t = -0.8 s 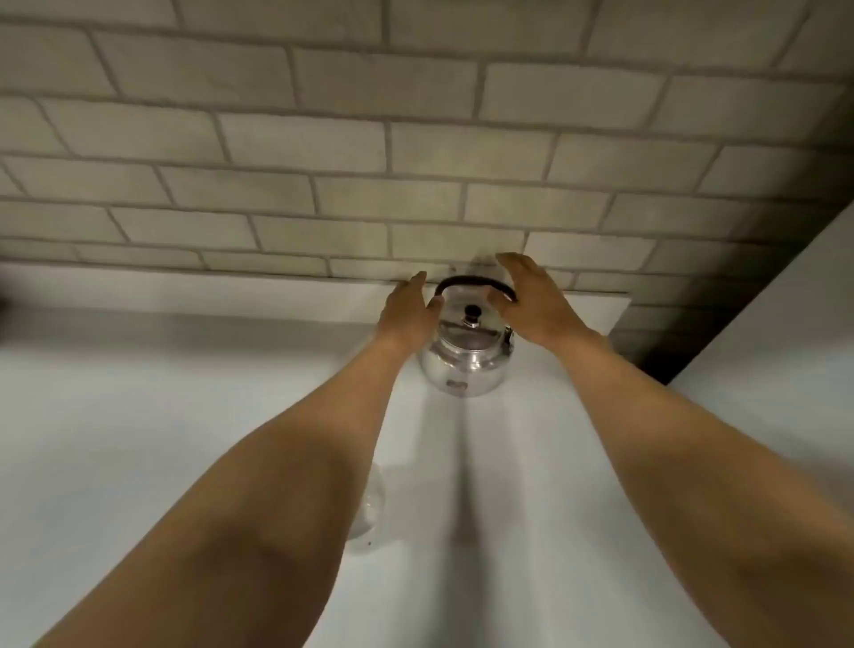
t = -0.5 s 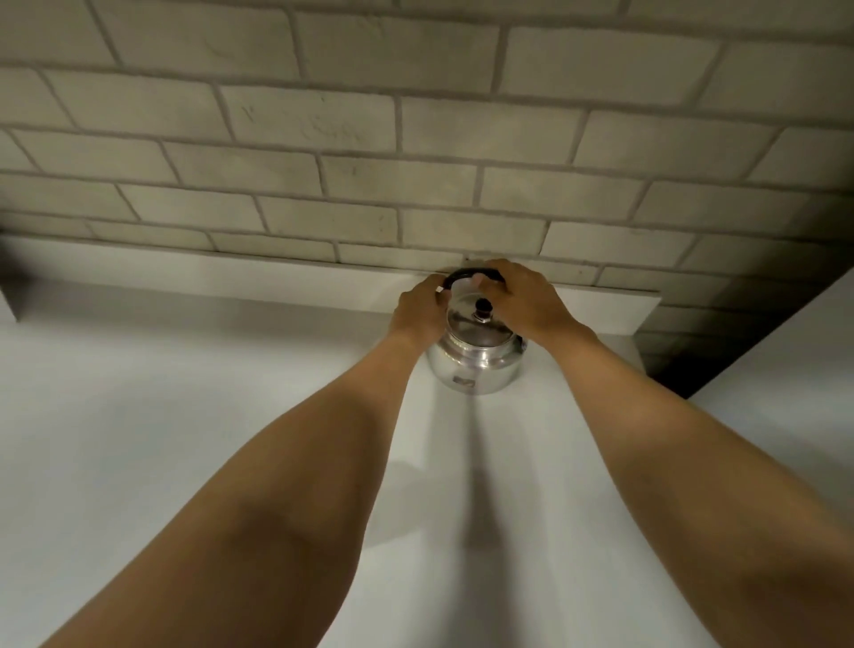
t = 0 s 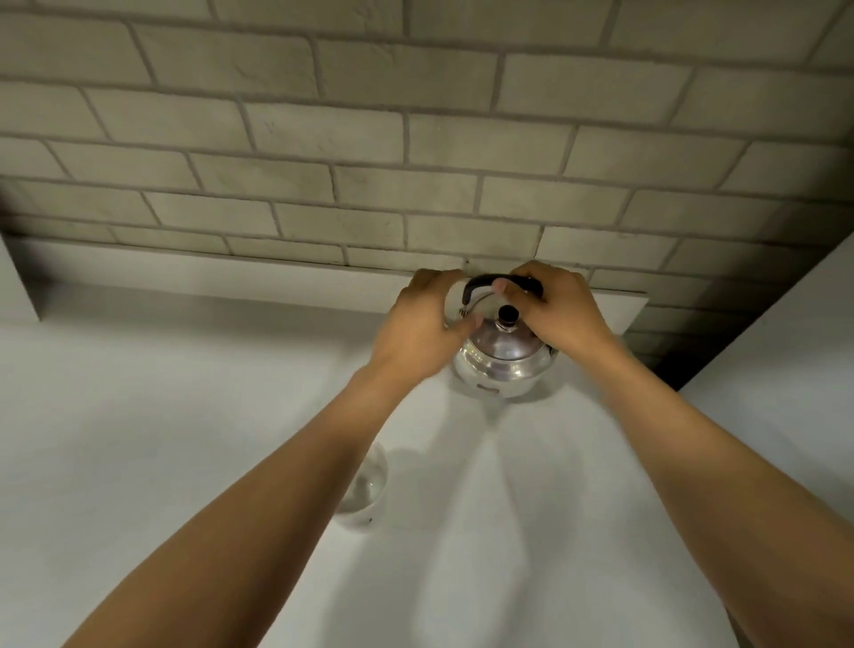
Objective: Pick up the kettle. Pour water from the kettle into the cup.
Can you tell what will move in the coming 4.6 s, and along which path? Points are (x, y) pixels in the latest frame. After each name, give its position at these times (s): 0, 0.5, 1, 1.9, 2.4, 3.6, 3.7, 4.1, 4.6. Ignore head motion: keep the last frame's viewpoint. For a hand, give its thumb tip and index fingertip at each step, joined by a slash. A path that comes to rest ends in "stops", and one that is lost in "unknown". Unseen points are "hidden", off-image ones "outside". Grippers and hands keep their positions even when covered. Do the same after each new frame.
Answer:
silver kettle with black handle: (504, 345) (534, 450) (531, 513) (495, 508) (495, 501) (503, 512) (504, 510) (508, 505) (506, 499)
left hand: (479, 315)/(463, 272) (532, 469)/(475, 381) (535, 542)/(456, 437) (500, 528)/(449, 464) (493, 518)/(441, 462) (505, 522)/(444, 481) (505, 521)/(445, 478) (505, 514)/(443, 468) (501, 513)/(442, 459)
right hand: (500, 280)/(506, 287) (525, 345)/(536, 356) (502, 408)/(522, 416) (375, 425)/(409, 410) (353, 424)/(388, 405) (333, 432)/(379, 408) (333, 429)/(377, 405) (335, 424)/(375, 397) (334, 422)/(373, 398)

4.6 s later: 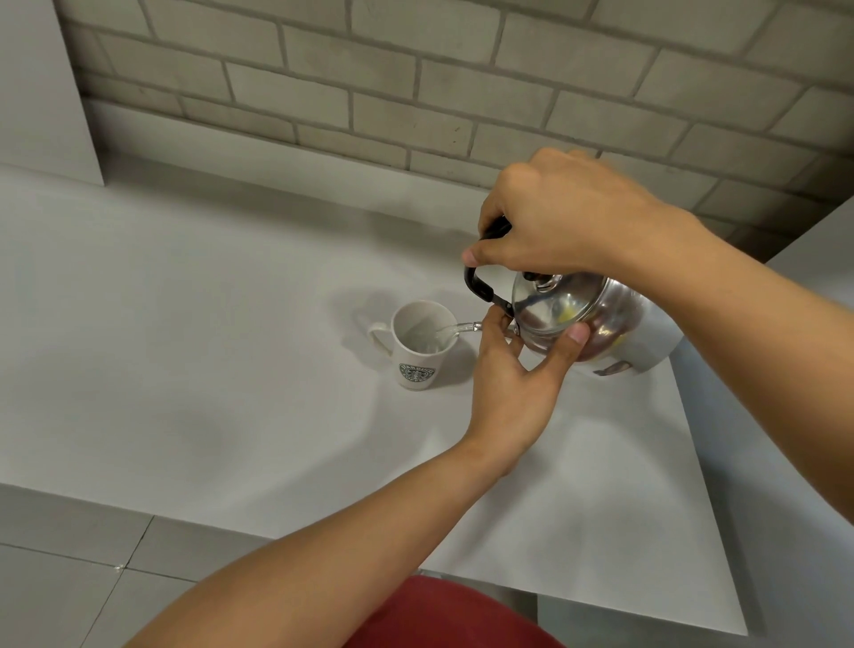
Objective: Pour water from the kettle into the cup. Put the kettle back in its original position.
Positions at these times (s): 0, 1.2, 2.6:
silver kettle with black handle: (594, 314) (574, 324) (569, 268)
left hand: (587, 325)/(535, 293) (572, 340)/(531, 301) (531, 216)/(530, 217)
right hand: (459, 248)/(485, 239) (470, 245)/(496, 244) (629, 233)/(630, 211)

